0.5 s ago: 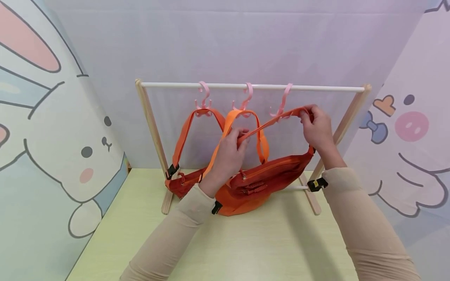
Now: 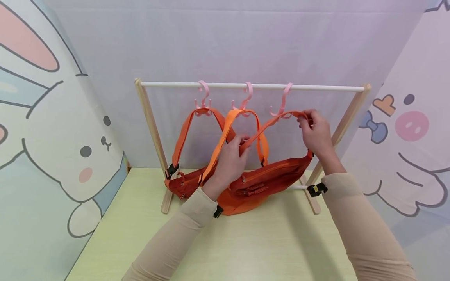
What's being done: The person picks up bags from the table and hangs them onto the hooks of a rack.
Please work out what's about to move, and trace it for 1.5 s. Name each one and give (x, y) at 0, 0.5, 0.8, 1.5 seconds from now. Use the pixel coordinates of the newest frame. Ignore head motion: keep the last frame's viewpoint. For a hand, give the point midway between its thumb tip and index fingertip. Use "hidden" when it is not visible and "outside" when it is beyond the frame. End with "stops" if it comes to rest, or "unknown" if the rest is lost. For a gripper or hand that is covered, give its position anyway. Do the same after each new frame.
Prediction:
left hand: (252, 143) (255, 151) (255, 154) (250, 160)
right hand: (303, 114) (303, 120) (303, 125) (301, 131)

